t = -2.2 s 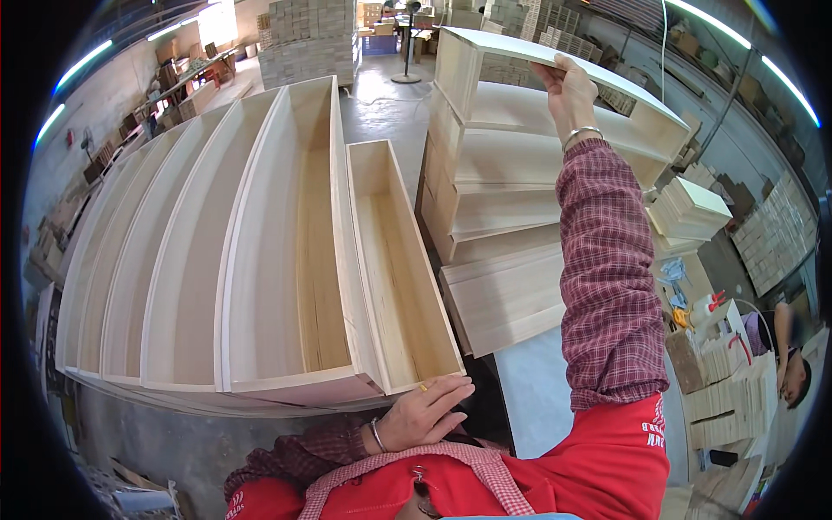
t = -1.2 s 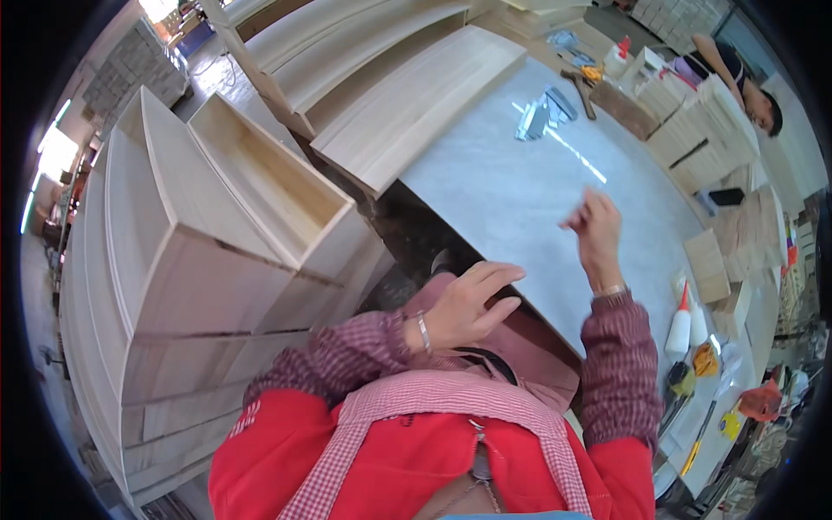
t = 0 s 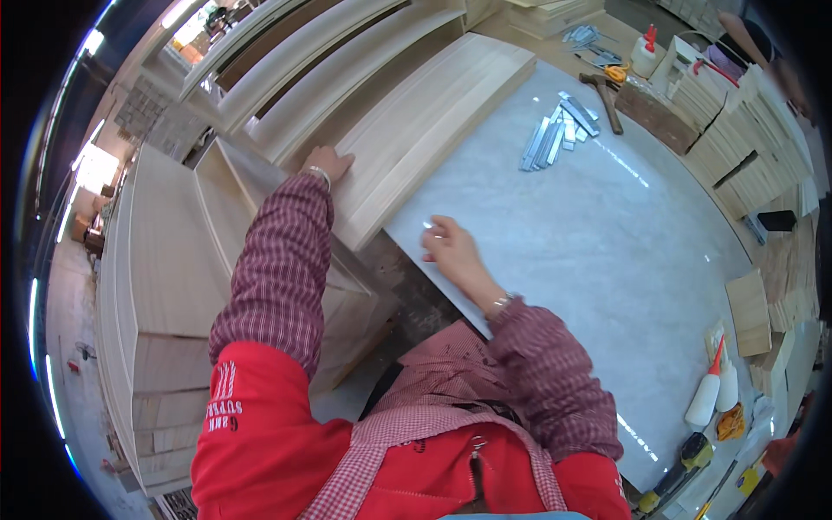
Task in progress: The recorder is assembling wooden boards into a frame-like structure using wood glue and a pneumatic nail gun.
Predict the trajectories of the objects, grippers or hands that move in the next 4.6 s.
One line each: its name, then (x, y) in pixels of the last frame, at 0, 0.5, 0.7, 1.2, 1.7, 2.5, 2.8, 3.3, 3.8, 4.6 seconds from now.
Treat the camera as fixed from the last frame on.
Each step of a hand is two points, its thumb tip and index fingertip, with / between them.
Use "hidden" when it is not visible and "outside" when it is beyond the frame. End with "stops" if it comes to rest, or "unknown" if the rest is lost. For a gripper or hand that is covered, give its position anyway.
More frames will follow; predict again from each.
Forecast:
long pale wooden board: (422, 130) (420, 124) (440, 128) (587, 198) (612, 211) (606, 201) (606, 201) (606, 201) (612, 260) (606, 272)
short wooden end board: (749, 312) (749, 312) (749, 312) (749, 312) (749, 312) (753, 307) (708, 338) (614, 415) (577, 372) (563, 357)
left hand: (350, 158)/(330, 160) (340, 128)/(323, 143) (355, 116)/(342, 136) (492, 200)/(478, 219) (649, 253)/(646, 221) (737, 300)/(739, 277) (662, 288)/(664, 252) (523, 257)/(507, 244) (567, 241)/(559, 244) (563, 265)/(557, 260)
right hand: (428, 236)/(429, 225) (391, 208)/(400, 205) (425, 218)/(437, 206) (569, 321)/(574, 303) (745, 364)/(747, 359) (752, 344)/(750, 348) (723, 387)/(721, 388) (637, 449)/(639, 443) (615, 403)/(617, 397) (610, 383)/(611, 374)

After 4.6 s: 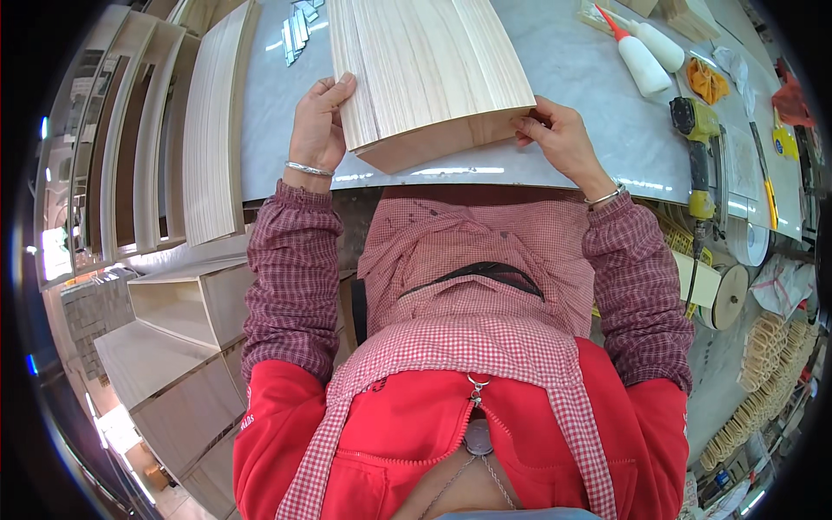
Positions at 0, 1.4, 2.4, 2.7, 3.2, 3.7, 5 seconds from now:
left hand: (348, 79)/(347, 82) (356, 118)/(342, 91) (373, 153)/(360, 120) (371, 155)/(361, 122) (371, 152)/(367, 120) stops
right hand: (517, 122)/(511, 115) (531, 112)/(523, 88) (538, 120)/(540, 107) (539, 119)/(540, 107) (537, 118)/(539, 109) (538, 118)/(538, 107) (532, 121)/(533, 104)

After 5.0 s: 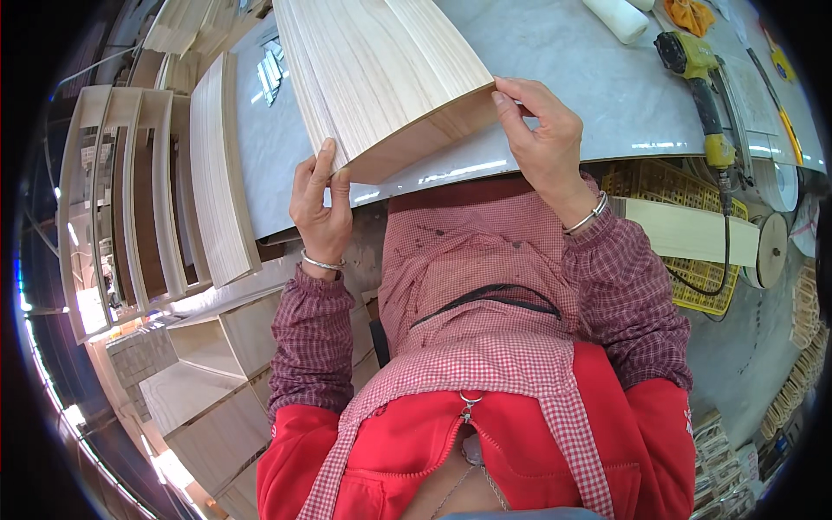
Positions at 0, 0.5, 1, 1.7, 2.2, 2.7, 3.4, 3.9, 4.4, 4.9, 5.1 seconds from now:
long pale wooden board: (374, 60) (375, 58) (375, 59) (373, 64) (379, 72) (377, 69) (380, 36) (386, 33) (381, 48) stops
short wooden end board: (420, 136) (421, 136) (421, 136) (421, 139) (421, 139) (426, 136) (438, 127) (440, 130) (436, 129) stops
left hand: (347, 170)/(334, 142) (348, 171)/(334, 142) (345, 169)/(330, 142) (348, 173)/(333, 146) (353, 166)/(344, 133) (405, 136)/(411, 106) (394, 143)/(401, 113) (387, 150)/(393, 118) (393, 150)/(398, 118) (391, 147)/(396, 116) (397, 140)/(402, 111)
right hand: (501, 100)/(495, 82) (502, 97)/(498, 83) (504, 94)/(499, 86) (494, 93)/(479, 77) (500, 88)/(483, 76) (498, 91)/(479, 78) (502, 113)/(494, 86) (487, 111)/(481, 84) (482, 106)/(471, 83) (527, 111)/(518, 84) (506, 116)/(498, 90)

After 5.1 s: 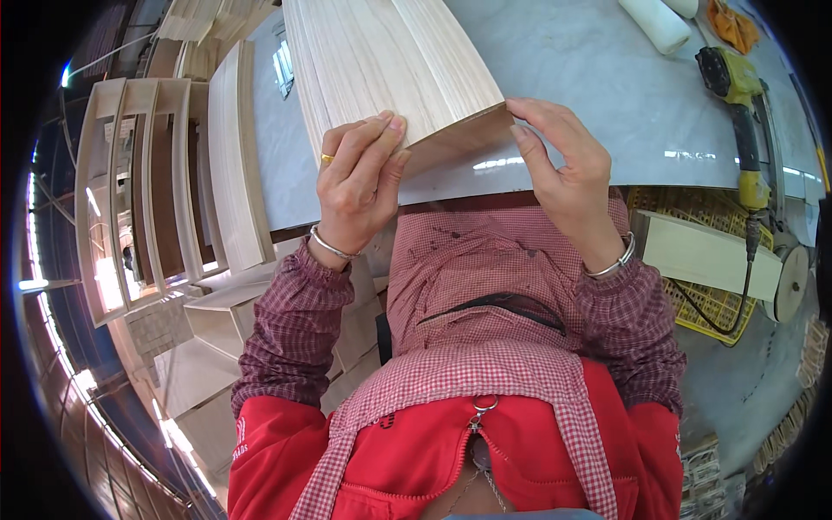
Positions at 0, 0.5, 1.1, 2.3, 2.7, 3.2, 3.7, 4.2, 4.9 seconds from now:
long pale wooden board: (383, 57) (375, 68) (377, 77) (381, 76) (380, 80) (387, 76) (380, 83) (385, 80) (382, 73)
short wooden end board: (439, 144) (438, 143) (441, 143) (447, 142) (448, 142) (455, 139) (448, 144) (453, 141) (463, 134)
yellow pneumatic nail gun: (741, 112) (741, 112) (741, 112) (742, 99) (744, 116) (653, 112) (600, 96) (602, 83) (475, 122)
left hand: (403, 153)/(407, 124) (410, 143)/(413, 118) (413, 142)/(414, 117) (416, 141)/(415, 116) (421, 136)/(419, 111) (428, 129)/(429, 100) (420, 133)/(424, 114) (429, 129)/(429, 102) (433, 121)/(435, 98)
right hand: (520, 133)/(512, 105) (683, 99)/(690, 69) (511, 106)/(482, 84) (739, 135)/(756, 114) (742, 176)/(744, 151) (649, 181)/(670, 175) (613, 189)/(625, 162) (621, 184)/(628, 156) (503, 223)/(535, 185)

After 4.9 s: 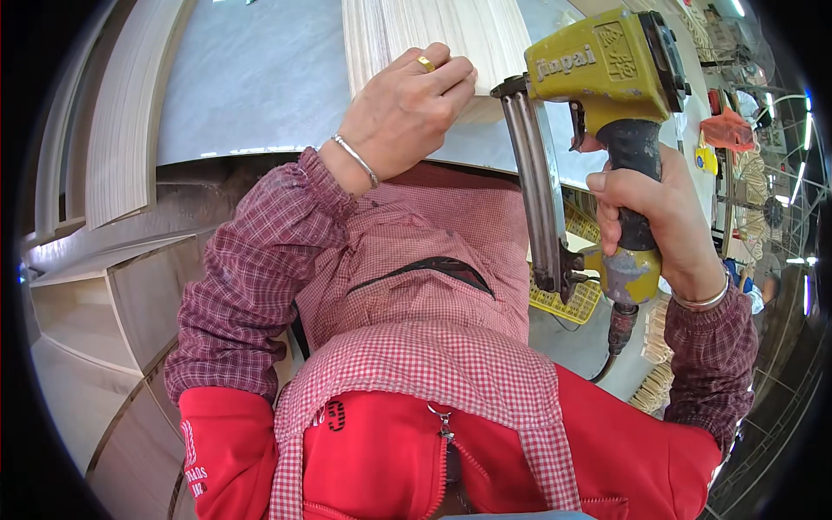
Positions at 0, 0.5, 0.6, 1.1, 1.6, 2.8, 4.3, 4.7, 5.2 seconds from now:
long pale wooden board: (435, 29) (439, 31) (442, 28) (452, 34) (456, 39) (471, 27) (462, 10) stops
short wooden end board: (478, 110) (482, 111) (487, 113) (463, 112) (461, 111) (477, 110) (478, 106) (481, 108) (484, 105)
yellow pneumatic nail gun: (614, 127) (608, 126) (610, 129) (617, 150) (615, 144) (619, 135) (608, 137) (616, 139) (620, 138)
left hand: (452, 90)/(471, 73) (456, 91)/(476, 76) (459, 94)/(477, 77) (414, 92)/(428, 85) (406, 92)/(396, 77) (437, 94)/(435, 77) (416, 96)/(419, 71) (421, 98)/(431, 71) (423, 102)/(432, 70)
right hand: (602, 180)/(588, 166) (591, 181)/(580, 170) (592, 186)/(581, 174) (600, 190)/(603, 184) (603, 189)/(607, 184) (607, 191)/(604, 178) (611, 198)/(595, 161) (617, 203)/(605, 165) (619, 206)/(605, 164)

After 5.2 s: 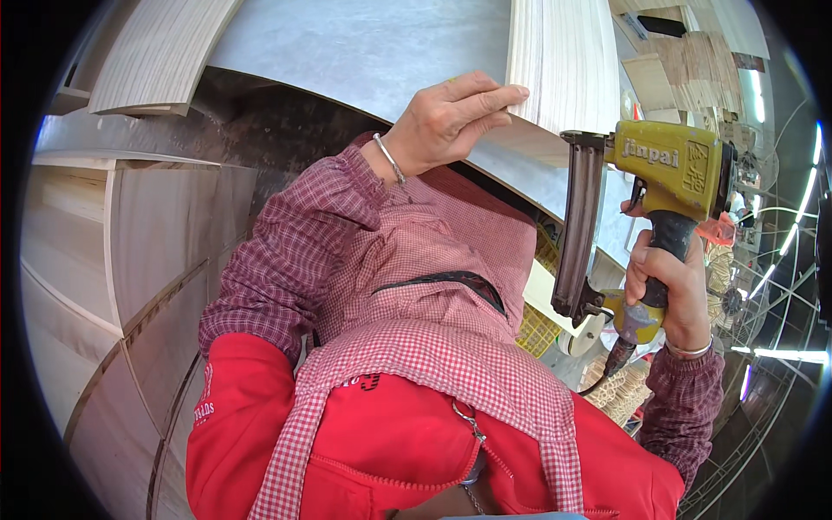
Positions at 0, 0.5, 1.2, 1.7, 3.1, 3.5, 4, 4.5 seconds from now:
long pale wooden board: (563, 55) (562, 52) (562, 55) (562, 48) (581, 57) (538, 45) (558, 59) (538, 50)
short wooden end board: (541, 142) (540, 144) (541, 145) (543, 143) (534, 145) (520, 129) (530, 136) (477, 125)
yellow pneumatic nail gun: (659, 211) (660, 213) (659, 214) (662, 213) (656, 200) (664, 227) (649, 237) (644, 215)
left hand: (496, 119)/(525, 97) (500, 118)/(526, 89) (498, 118)/(528, 100) (502, 112)/(533, 94) (500, 109)/(551, 109) (433, 89)/(488, 75) (449, 97)/(486, 64) (568, 146)/(581, 118)
right hand: (638, 260)/(632, 225) (641, 261)/(636, 233) (642, 260)/(632, 217) (642, 259)/(631, 210) (637, 262)/(635, 244) (645, 258)/(645, 253) (639, 254)/(647, 245) (632, 232)/(650, 227)

